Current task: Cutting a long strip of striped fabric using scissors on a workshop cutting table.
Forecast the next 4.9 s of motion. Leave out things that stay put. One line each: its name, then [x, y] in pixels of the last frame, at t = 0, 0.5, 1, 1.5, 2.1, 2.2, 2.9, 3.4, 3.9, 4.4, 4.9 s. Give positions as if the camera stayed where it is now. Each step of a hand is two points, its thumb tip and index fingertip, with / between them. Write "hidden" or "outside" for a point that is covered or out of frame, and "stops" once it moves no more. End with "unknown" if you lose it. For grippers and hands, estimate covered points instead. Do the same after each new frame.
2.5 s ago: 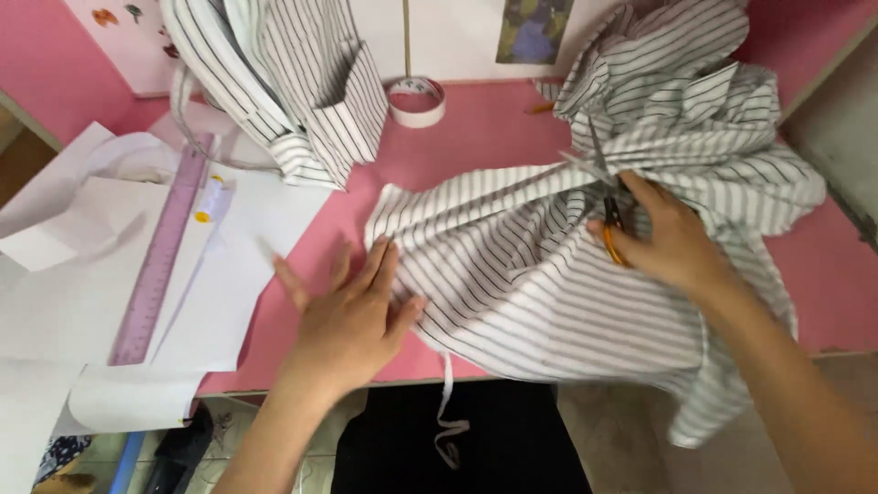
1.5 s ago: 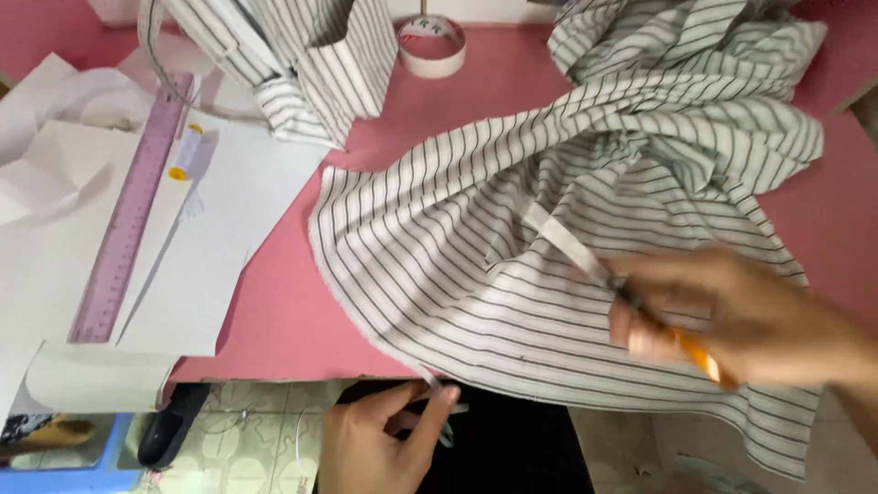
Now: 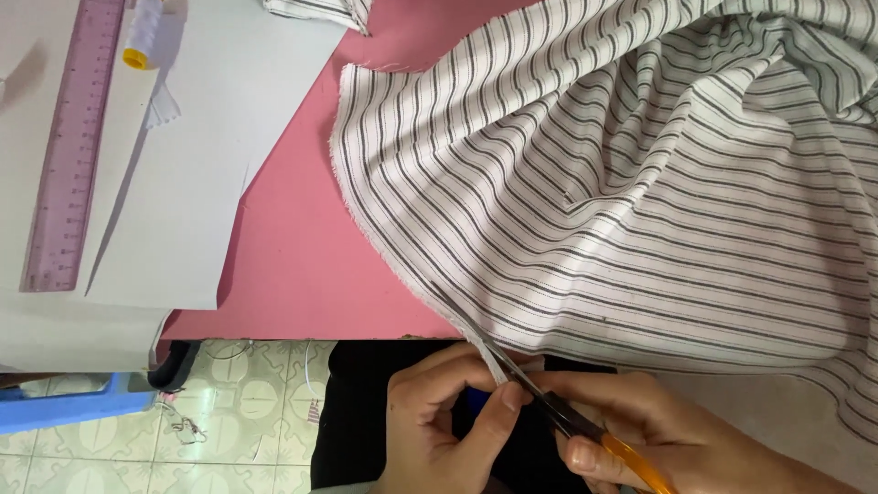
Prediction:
orange-handled scissors: [565, 416] [558, 413] [554, 415] [549, 415] [551, 414] [552, 415] [551, 412] [549, 410] [548, 410] [553, 411] [526, 390]
striped fabric piece: [631, 185] [637, 175] [642, 178] [642, 177] [649, 178] [649, 177] [641, 179] [640, 181] [638, 181] [631, 180] [619, 181]
left hand: [524, 379]/[526, 398] [523, 376]/[528, 395] [518, 379]/[525, 397] [522, 378]/[523, 396] [520, 384]/[525, 401] [518, 383]/[524, 396] [513, 381]/[524, 398] [514, 381]/[524, 403] [512, 382]/[524, 400] [501, 388]/[511, 404] [489, 417]/[494, 425]
right hand: [563, 448]/[497, 395] [558, 449]/[492, 385] [557, 450]/[492, 386] [554, 453]/[495, 381] [546, 455]/[487, 394] [549, 454]/[490, 390] [547, 452]/[489, 393] [551, 457]/[493, 395] [547, 458]/[495, 394] [568, 452]/[493, 414] [526, 424]/[484, 422]

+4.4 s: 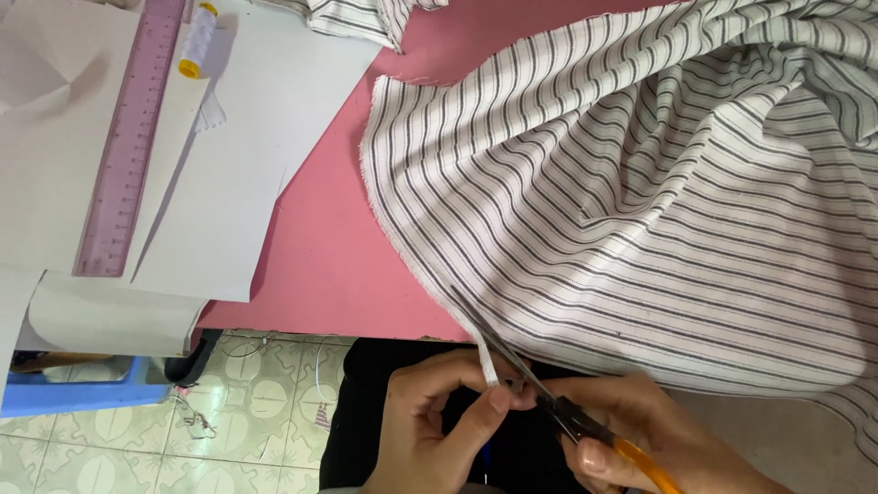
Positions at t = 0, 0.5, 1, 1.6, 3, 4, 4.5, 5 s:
orange-handled scissors: [565, 413] [539, 392] [529, 382] [532, 382] [529, 378] [532, 380] [528, 380] [524, 380]
striped fabric piece: [648, 195] [635, 195] [629, 195] [627, 196] [612, 212] [618, 208] [624, 217] [636, 235]
left hand: [516, 386]/[525, 403] [503, 413]/[507, 423] [496, 412]/[504, 417] [495, 411]/[503, 420] [494, 410]/[499, 420] [496, 410]/[501, 420] [498, 416]/[502, 426] [497, 432]/[507, 437]
right hand: [579, 450]/[505, 415] [538, 424]/[497, 422] [528, 413]/[497, 416] [527, 415]/[485, 389] [523, 417]/[489, 392] [520, 419]/[488, 394] [520, 421]/[488, 396] [522, 429]/[497, 418]

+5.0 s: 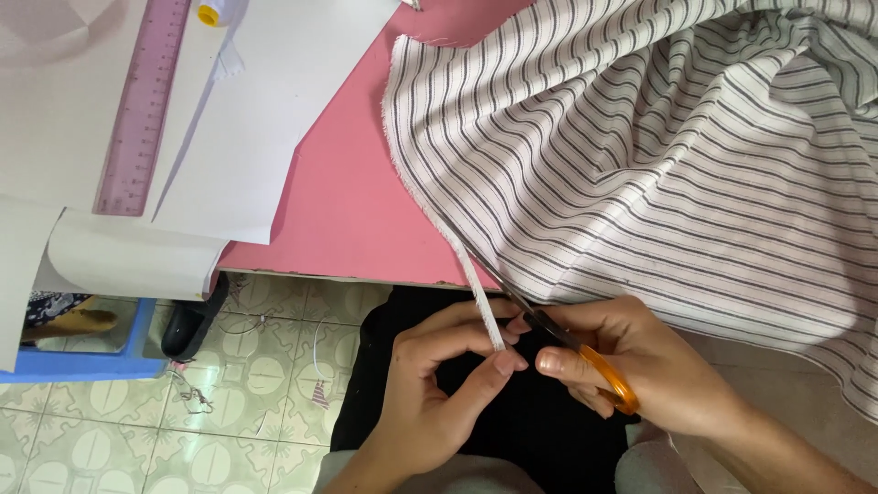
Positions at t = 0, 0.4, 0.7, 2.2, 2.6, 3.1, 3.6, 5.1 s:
orange-handled scissors: [538, 318] [538, 322] [539, 325] [703, 327] [792, 289] [866, 275] [807, 333] [655, 378]
striped fabric piece: [658, 156] [676, 167] [685, 176] [738, 155] [764, 158] [856, 119] [822, 142] [736, 173]
left hand: [517, 353]/[524, 361] [517, 363]/[524, 370] [521, 369]/[528, 377] [573, 462]/[555, 462] [606, 449]/[597, 425] [526, 246]/[533, 175] [442, 288]/[444, 251] [545, 328]/[536, 352]
right hand: [536, 360]/[510, 357] [540, 364]/[505, 354] [538, 367]/[502, 358] [699, 370]/[655, 275] [799, 350]/[728, 227] outside/[819, 225] [755, 311]/[855, 332] [685, 431]/[630, 422]

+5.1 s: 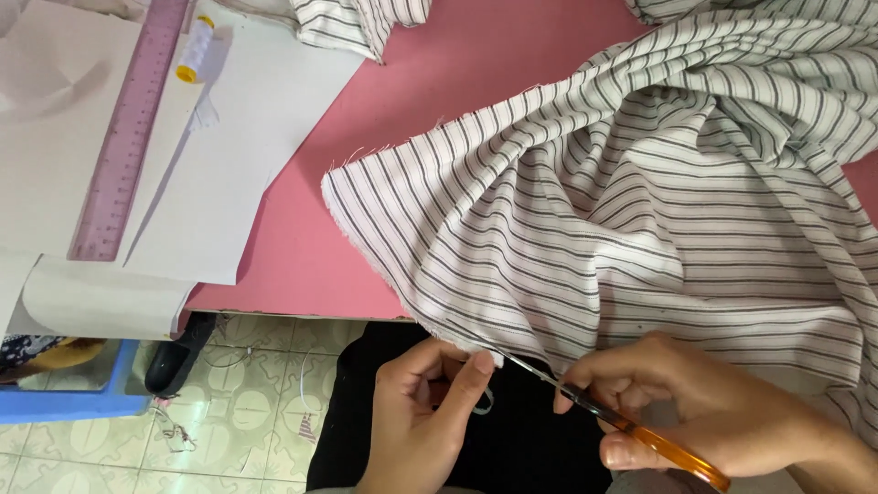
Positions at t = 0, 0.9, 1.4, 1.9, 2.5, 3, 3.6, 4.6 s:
orange-handled scissors: [587, 402] [544, 387] [538, 385] [533, 387] [530, 388] [525, 392] [527, 396] [537, 405]
striped fabric piece: [642, 213] [604, 206] [599, 206] [593, 208] [597, 202] stops
left hand: [493, 356]/[489, 379] [477, 352]/[472, 383] [471, 350]/[470, 381] [466, 350]/[465, 381] [463, 348]/[465, 375] [461, 347]/[457, 381] [459, 348]/[458, 382] [428, 325]/[438, 352]
right hand: [602, 453]/[572, 446] [537, 430]/[503, 406] [537, 428]/[500, 398] [533, 429]/[494, 390] [523, 425]/[487, 398] [517, 431]/[482, 400] [518, 434]/[482, 404] [528, 445]/[490, 395]

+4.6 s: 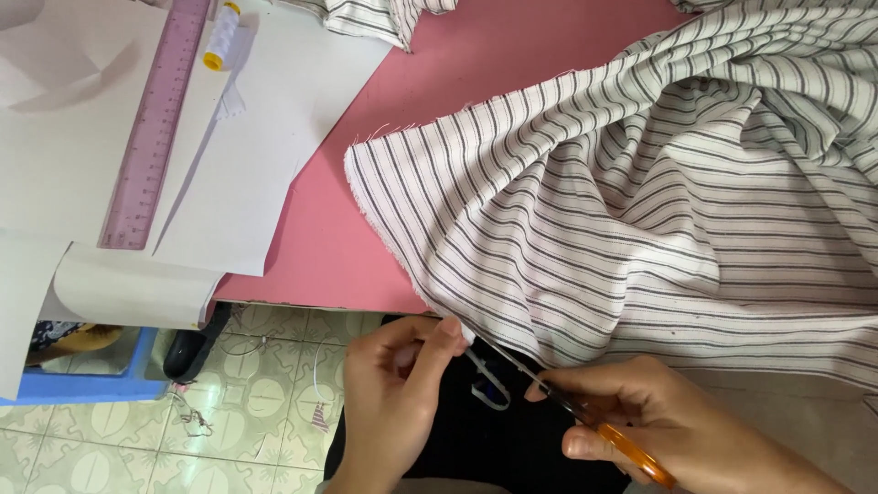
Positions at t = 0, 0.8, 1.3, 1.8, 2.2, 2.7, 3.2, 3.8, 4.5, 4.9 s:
orange-handled scissors: [568, 406] [552, 400] [527, 385] [529, 382] [526, 384] [523, 384] [513, 392] stops
left hand: [458, 321]/[468, 349] [451, 320]/[455, 351] [450, 320]/[455, 348] [448, 322]/[453, 351] [449, 323]/[454, 351] [447, 325]/[448, 353] [447, 326]/[445, 356] [447, 326]/[448, 353] [444, 326]/[449, 351] [420, 305]/[428, 329]
right hand: [560, 446]/[519, 393] [539, 437]/[505, 403] [526, 417]/[482, 394] [523, 414]/[483, 388] [525, 416]/[482, 384] [519, 419]/[481, 393] [513, 423]/[472, 398] [514, 425]/[473, 393] [504, 427]/[467, 398] [498, 427]/[464, 400]

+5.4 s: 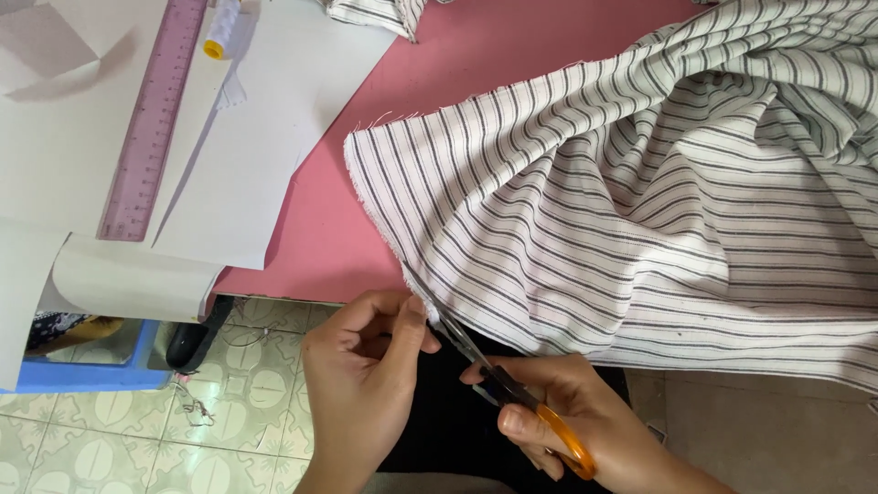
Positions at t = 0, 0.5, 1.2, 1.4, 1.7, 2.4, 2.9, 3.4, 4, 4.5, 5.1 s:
orange-handled scissors: [503, 384] [495, 384] [493, 383] [492, 383] [489, 384] [491, 386] [482, 384] [479, 380] stops
left hand: [420, 298]/[428, 321] [421, 301]/[430, 324] [421, 301]/[430, 317] [421, 300]/[430, 319] [421, 298]/[430, 321] [406, 289]/[413, 297] [425, 317]/[435, 318] [425, 316]/[436, 313] [431, 303]/[437, 311] stops
right hand: [499, 413]/[459, 387] [486, 410]/[452, 383] [483, 413]/[452, 380] [479, 412]/[451, 380] [474, 417]/[449, 382] [483, 411]/[444, 380] [474, 408]/[439, 370] [470, 410]/[442, 360] [466, 411]/[441, 369] [463, 411]/[441, 366] [468, 411]/[429, 367]

